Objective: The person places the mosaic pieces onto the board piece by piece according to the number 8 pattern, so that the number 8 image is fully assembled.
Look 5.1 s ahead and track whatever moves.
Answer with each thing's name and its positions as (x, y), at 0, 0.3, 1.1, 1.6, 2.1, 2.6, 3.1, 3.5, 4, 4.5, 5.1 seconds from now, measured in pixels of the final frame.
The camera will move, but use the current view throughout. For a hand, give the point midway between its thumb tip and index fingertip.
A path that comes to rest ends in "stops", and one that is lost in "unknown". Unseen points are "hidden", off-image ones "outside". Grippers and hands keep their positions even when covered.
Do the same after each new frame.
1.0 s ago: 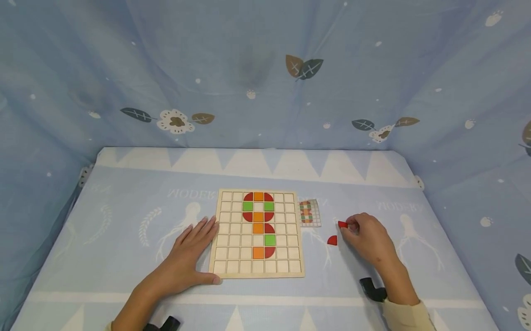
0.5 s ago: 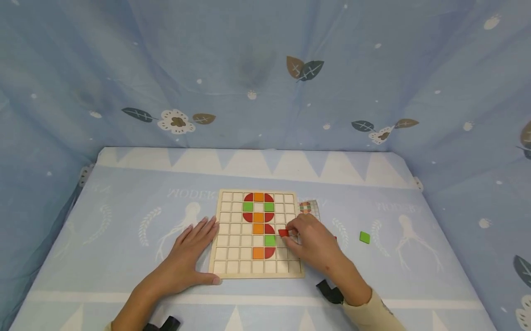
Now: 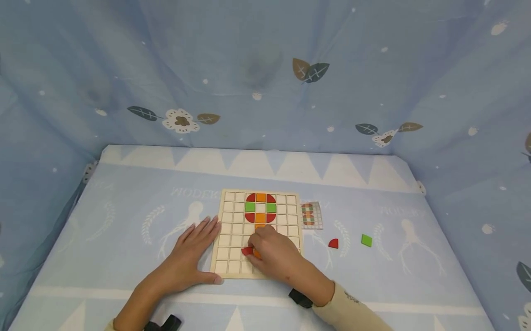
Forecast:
green square mosaic piece: (367, 241) (367, 241) (367, 241) (367, 241) (367, 241) (367, 241) (366, 238) (366, 239) (358, 238) (319, 220) (255, 233)
right hand: (247, 254) (247, 256) (248, 255) (257, 249) (317, 235) (364, 240) (366, 242) (367, 243) (361, 239) (322, 221) (256, 229)

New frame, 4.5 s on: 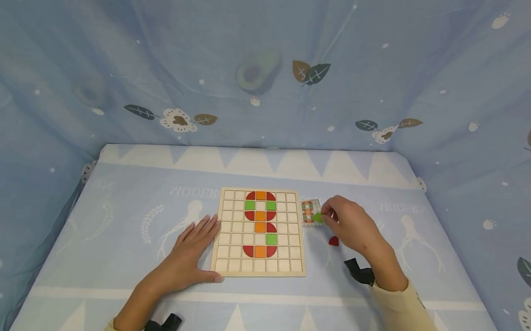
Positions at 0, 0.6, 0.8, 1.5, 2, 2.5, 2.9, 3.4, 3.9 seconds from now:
green square mosaic piece: (319, 218) (255, 231) (249, 234) (248, 238) stops
right hand: (322, 218) (256, 227) (250, 230) (248, 235) (248, 235) (274, 233) (327, 227) (333, 242) (334, 243)

